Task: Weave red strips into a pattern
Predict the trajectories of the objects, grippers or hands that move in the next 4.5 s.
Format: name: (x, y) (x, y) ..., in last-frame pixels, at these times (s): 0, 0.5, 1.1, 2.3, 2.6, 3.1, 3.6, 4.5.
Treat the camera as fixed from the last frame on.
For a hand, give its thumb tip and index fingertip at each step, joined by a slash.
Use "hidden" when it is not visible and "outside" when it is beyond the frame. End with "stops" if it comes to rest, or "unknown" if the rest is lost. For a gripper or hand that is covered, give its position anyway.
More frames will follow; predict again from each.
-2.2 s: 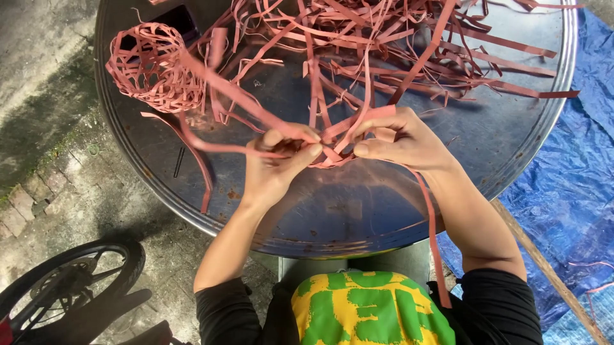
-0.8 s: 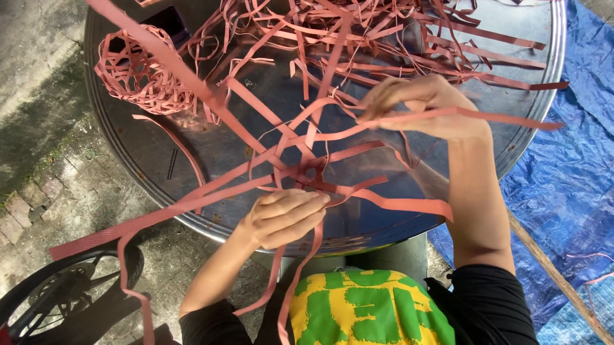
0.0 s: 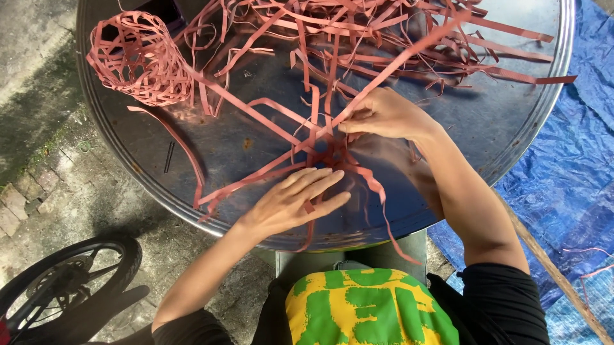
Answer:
woven red strip lattice: (324, 153) (324, 135) (314, 143) (326, 139) (324, 138) (318, 137) (324, 137) (326, 142)
left hand: (324, 189)/(348, 193) (278, 234)/(304, 221) (294, 167)/(298, 154) (303, 159)/(312, 153) (306, 161)/(310, 157) (308, 118)/(305, 108) (309, 116)/(315, 111) (307, 117)/(318, 110)
right hand: (340, 127)/(340, 126) (342, 111)/(352, 110) (339, 125)/(351, 126) (352, 137)/(357, 132) (350, 133)/(357, 128) (341, 133)/(353, 125) (337, 102)/(340, 83) (339, 105)/(340, 104)

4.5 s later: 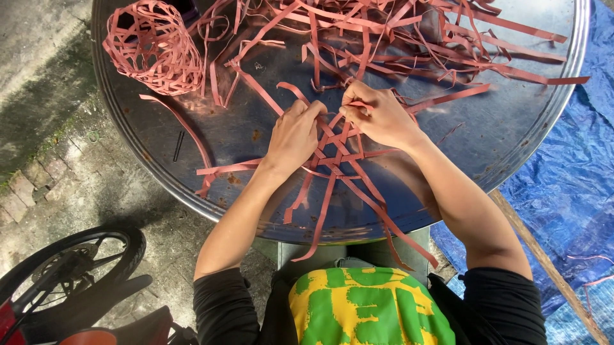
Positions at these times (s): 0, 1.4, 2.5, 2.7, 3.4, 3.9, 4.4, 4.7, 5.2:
left hand: (313, 122)/(324, 115) (294, 113)/(286, 103) (142, 76)/(137, 78) (287, 83)/(300, 82) (316, 153)/(322, 125) (337, 171)/(336, 125) (333, 160)/(339, 132) (332, 158)/(342, 128) (317, 163)/(318, 132)
right hand: (345, 112)/(347, 110) (332, 138)/(341, 92) (335, 96)/(358, 56) (402, 109)/(403, 82) (429, 38)/(440, 57) (358, 157)/(359, 122) (356, 149)/(356, 135) (353, 145)/(355, 132) (338, 154)/(344, 133)

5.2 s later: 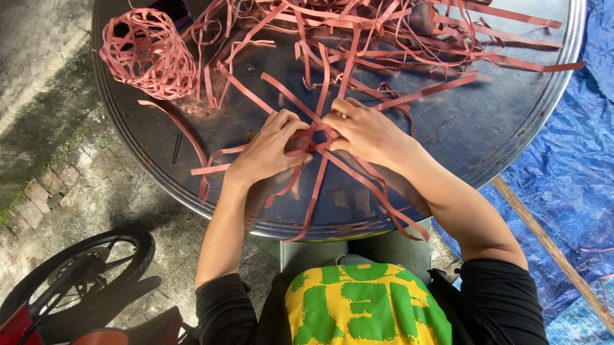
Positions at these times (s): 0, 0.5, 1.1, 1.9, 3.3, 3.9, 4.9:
left hand: (310, 160)/(310, 129) (311, 152)/(309, 136) (309, 152)/(309, 138) (312, 146)/(310, 140) (322, 129)/(324, 114) (267, 77)/(268, 59) (257, 90)/(229, 61)
right hand: (331, 150)/(336, 129) (333, 147)/(341, 133) (332, 135)/(336, 133) (330, 136)/(339, 139) (357, 16)/(364, 20) unknown

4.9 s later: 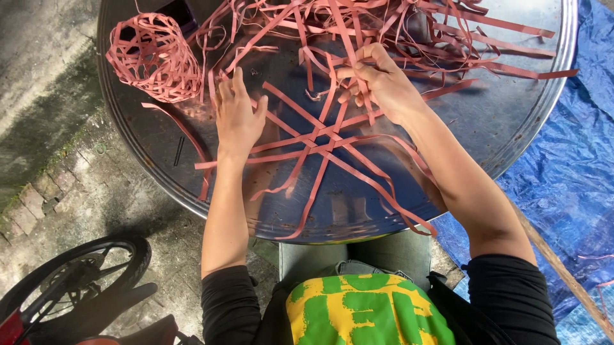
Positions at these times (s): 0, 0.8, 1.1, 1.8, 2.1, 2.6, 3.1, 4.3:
woven red strip lattice: (322, 140) (319, 144) (318, 147) (321, 155) (321, 156) (324, 160) (323, 163) (320, 156)
red strip: (353, 62) (312, 58) (311, 64) (303, 103) (304, 104) (304, 113) (301, 119) (303, 126)
left hand: (263, 96)/(237, 68) (264, 92)/(254, 90) (275, 101)/(272, 102) (292, 108)/(282, 105) (294, 107)/(282, 110) (285, 111)/(280, 129) (268, 132)/(269, 129) (261, 121)/(265, 96)
right hand: (356, 64)/(357, 64) (345, 82)/(335, 80) (342, 86)/(333, 84) (325, 104)/(320, 104) (326, 102)/(324, 103) (326, 108)/(321, 105) (322, 111)/(328, 108) (335, 109)/(339, 96)

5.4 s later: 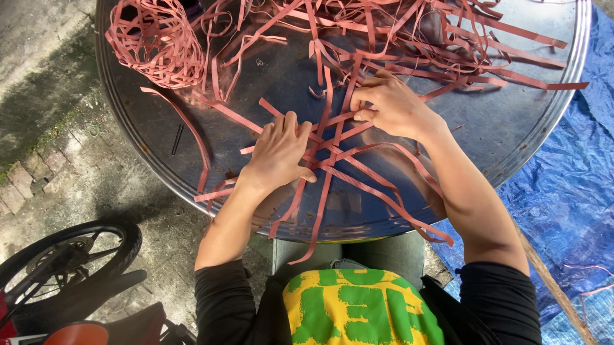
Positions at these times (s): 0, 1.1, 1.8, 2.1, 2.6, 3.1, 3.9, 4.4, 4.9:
red strip: (315, 127) (310, 136) (311, 137) (312, 137) (325, 128) (330, 126) (329, 127) (330, 126) hidden
red strip: hidden hidden hidden hidden hidden hidden (464, 23) (491, 32) (374, 104)
left hand: (309, 182)/(301, 133) (313, 173)/(306, 132) (314, 171)/(309, 137) (316, 173)/(309, 138) (318, 172)/(310, 128) (317, 169)/(313, 131) (317, 172)/(312, 131) (319, 176)/(311, 128) (348, 136)/(353, 110)
right hand: (356, 115)/(358, 113) (334, 146)/(331, 124) (332, 147)/(335, 130) (334, 146)/(337, 130) (397, 60)/(399, 58) (416, 55)/(412, 51) (479, 6)/outside (515, 5)/(525, 3) (398, 62)/(400, 56)

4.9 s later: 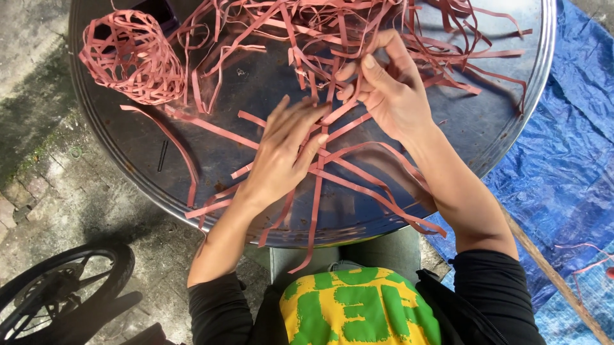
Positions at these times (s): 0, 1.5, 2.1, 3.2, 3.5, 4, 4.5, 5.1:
red strip: hidden (299, 135) (299, 135) (299, 135) (299, 135) (293, 139) (290, 140) (282, 138)
red strip: (347, 103) (342, 82) (303, 107) (310, 116) (327, 88) (323, 82) (319, 79) (315, 78)
left hand: (325, 137)/(328, 111) (297, 121)/(307, 107) (262, 92)/(271, 84) (289, 102)/(289, 110) (300, 95)/(295, 79) (342, 152)/(330, 107) stops
right hand: (365, 62)/(367, 57) (379, 52)/(385, 50) (343, 103)/(343, 109) (327, 116)/(314, 123) (345, 91)/(341, 97) (345, 90)/(347, 96) (339, 89)/(343, 93) (333, 91)/(337, 96)

